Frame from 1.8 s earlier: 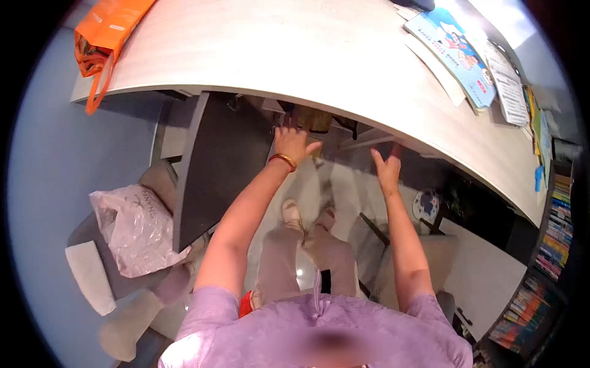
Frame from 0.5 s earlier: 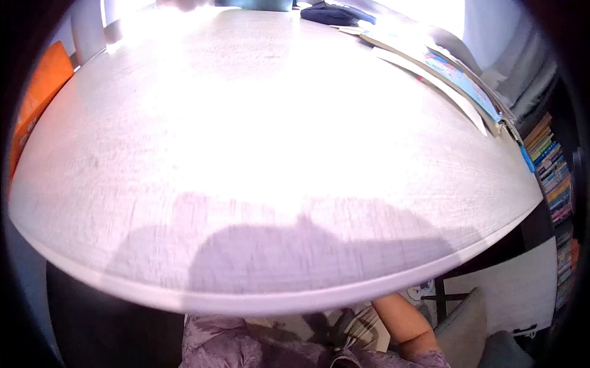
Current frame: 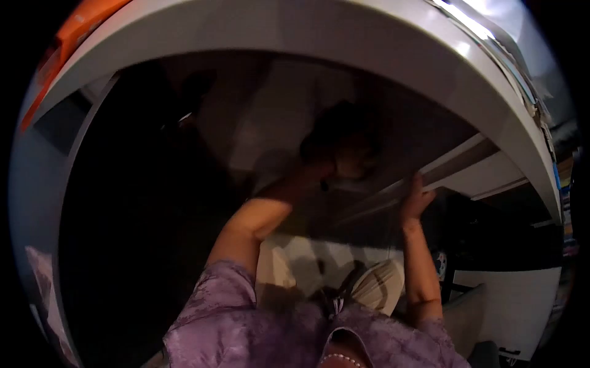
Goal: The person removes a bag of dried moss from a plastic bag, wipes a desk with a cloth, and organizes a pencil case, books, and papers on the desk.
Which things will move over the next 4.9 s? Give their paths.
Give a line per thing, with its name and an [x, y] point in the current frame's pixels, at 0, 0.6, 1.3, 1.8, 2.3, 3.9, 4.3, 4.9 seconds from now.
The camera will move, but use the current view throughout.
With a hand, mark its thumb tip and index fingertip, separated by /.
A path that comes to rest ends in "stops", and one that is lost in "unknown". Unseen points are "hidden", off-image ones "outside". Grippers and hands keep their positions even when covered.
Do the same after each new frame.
yellow and black cleaning cloth: [341, 145] [313, 148] [315, 187] hidden hidden [309, 202] [275, 142] [280, 151]
left hand: [371, 163]/[370, 155] [339, 154]/[335, 138] [320, 179]/[318, 168] [285, 144]/[281, 138] [308, 145]/[308, 138] [317, 186]/[324, 179] [287, 157]/[278, 145] [291, 160]/[289, 146]
right hand: [420, 171]/[421, 169] [415, 152]/[412, 150] [428, 153]/[436, 150] [420, 153]/[432, 148] [405, 144]/[420, 136] [455, 143]/[466, 143] [423, 123]/[421, 106] [412, 121]/[419, 105]

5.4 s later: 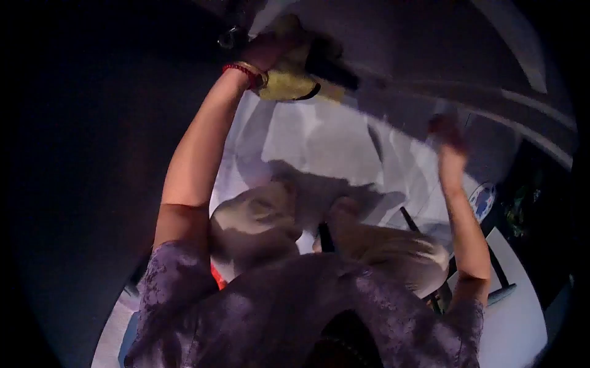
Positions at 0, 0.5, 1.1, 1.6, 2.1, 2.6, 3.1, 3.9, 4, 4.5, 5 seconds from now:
yellow and black cleaning cloth: [295, 70] [287, 54] [273, 118] [247, 112] [164, 284] hidden hidden hidden hidden hidden hidden
sheet of red-bordered label stickers: [330, 92] [316, 84] [333, 138] [322, 78] hidden hidden hidden hidden hidden hidden hidden
left hand: [292, 55]/[301, 35] [289, 45]/[288, 31] [246, 94]/[254, 104] [235, 97]/[239, 97] [133, 186]/[182, 160] unknown
right hand: [447, 143]/[448, 129] [330, 95]/[329, 72] [362, 130]/[354, 126] [361, 103]/[357, 105] [464, 87]/[418, 84] unknown

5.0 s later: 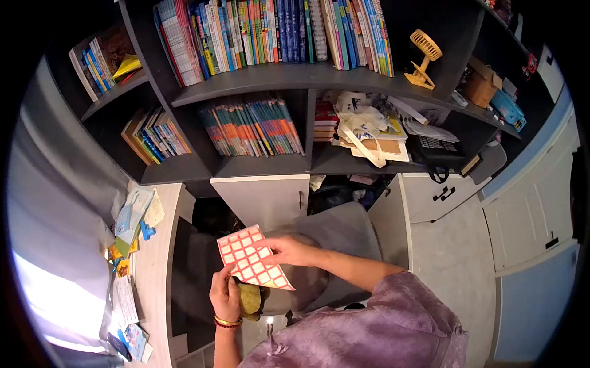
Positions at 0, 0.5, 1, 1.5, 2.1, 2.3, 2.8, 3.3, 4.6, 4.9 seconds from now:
yellow and black cleaning cloth: [249, 300] [242, 284] [264, 295] [279, 276] [264, 303] [261, 321] [228, 350] [153, 339] [155, 346] [155, 346]
sheet of red-bordered label stickers: [252, 259] [264, 246] [288, 265] [331, 176] hidden hidden hidden hidden hidden hidden
left hand: [233, 281]/[231, 267] [222, 268]/[223, 266] [272, 262]/[264, 261] [267, 251]/[267, 248] [239, 295]/[242, 295] [231, 316]/[237, 314] [205, 353]/[207, 347] outside outside unknown
right hand: [264, 263]/[253, 244] [274, 233]/[275, 232] [274, 257]/[274, 252] [356, 158]/[348, 160] [384, 63]/[390, 52] [364, 118]/[367, 103] [235, 356]/[209, 347] [162, 346]/[144, 340] outside outside

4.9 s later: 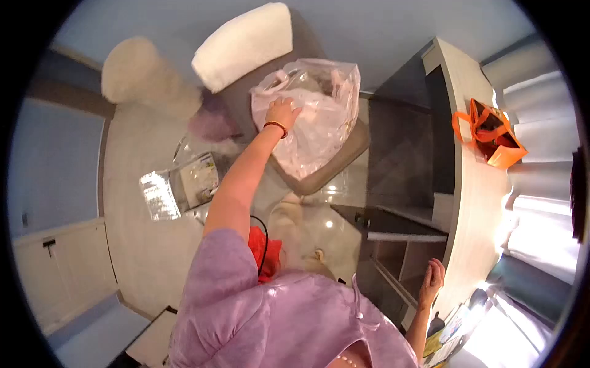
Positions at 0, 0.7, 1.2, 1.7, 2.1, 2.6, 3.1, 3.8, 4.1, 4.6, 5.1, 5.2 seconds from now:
pink plastic bag with dried moss: [307, 115] [319, 120] [318, 126] [321, 115] [261, 191] [271, 254] [280, 253] [266, 258] [274, 264] [308, 298] [306, 301] [301, 307]
left hand: [299, 109]/[291, 100] [293, 133]/[293, 126] [250, 80]/[248, 76] [255, 100]/[264, 80] [163, 221]/[173, 181] [206, 320]/[205, 293] [160, 259]/[158, 234] [207, 314]/[211, 308] [241, 366]/outside [249, 329]/[266, 336] [250, 346]/[271, 350] [250, 332]/[274, 335]
right hand: [431, 266]/[431, 261] [331, 105]/[337, 91] [371, 127]/[381, 123] [351, 131]/[357, 116] [346, 234]/[355, 223] [297, 274]/[314, 261] [332, 291]/[338, 288] [230, 317]/[241, 281] [224, 315]/[229, 301] [264, 333]/[255, 319] [265, 354]/[259, 348] [251, 354]/[249, 349]

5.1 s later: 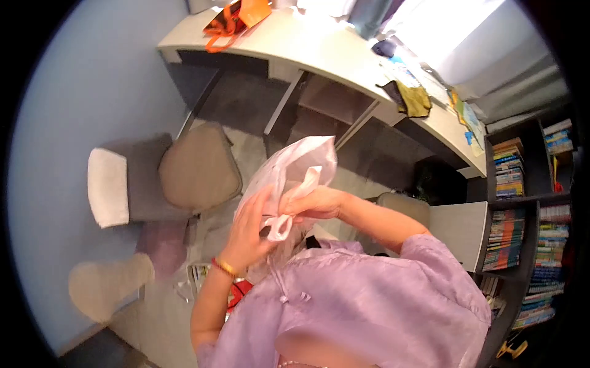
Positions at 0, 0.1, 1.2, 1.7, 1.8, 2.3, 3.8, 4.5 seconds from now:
yellow and black cleaning cloth: [408, 98] [408, 98] [408, 98] [408, 98] [408, 98] [408, 98] [411, 105] [455, 130]
pink plastic bag with dried moss: [288, 184] [293, 194] [283, 214] [289, 212] [288, 204] [313, 195] hidden hidden
dark desk cabinet door: [284, 115] [284, 115] [284, 115] [284, 115] [284, 115] [284, 115] [284, 115] [298, 121]
left hand: [278, 226]/[273, 196] [270, 224]/[270, 196] [225, 210]/[231, 199] [240, 215]/[238, 211] [245, 213]/[243, 209] [292, 198]/[298, 199] [327, 122]/[326, 120] [282, 96]/[276, 111]
right hand: [287, 210]/[284, 217] [285, 226]/[283, 229] [276, 191]/[270, 181] [315, 216]/[306, 201] [314, 212]/[303, 204] [304, 203]/[299, 203] [398, 98]/[402, 89] [443, 117]/[447, 114]

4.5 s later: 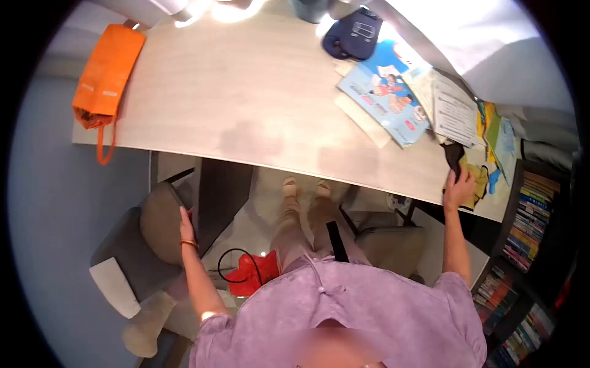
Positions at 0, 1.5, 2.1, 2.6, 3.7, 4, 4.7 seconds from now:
navy pencil case: [353, 35] [353, 35] [353, 35] [353, 35] [353, 35] [347, 27] [291, 76]
light grey curtain: [479, 55] [479, 55] [499, 16] [525, 37] [490, 32] stops
white printed worksheet: [454, 110] [454, 110] [454, 110] [454, 110] [444, 108] stops
blue cartoon workbook: [389, 92] [389, 92] [389, 92] [389, 92] [401, 79] [392, 79] [388, 75]
left hand: [180, 210]/[188, 213] [366, 117]/[370, 81] [491, 103]/[512, 116] outside [384, 66]/[372, 39] [356, 47]/[351, 17] [236, 73]/[238, 84]
right hand: [448, 168]/[457, 162] [483, 171]/[487, 166] [537, 124]/[541, 139] unknown

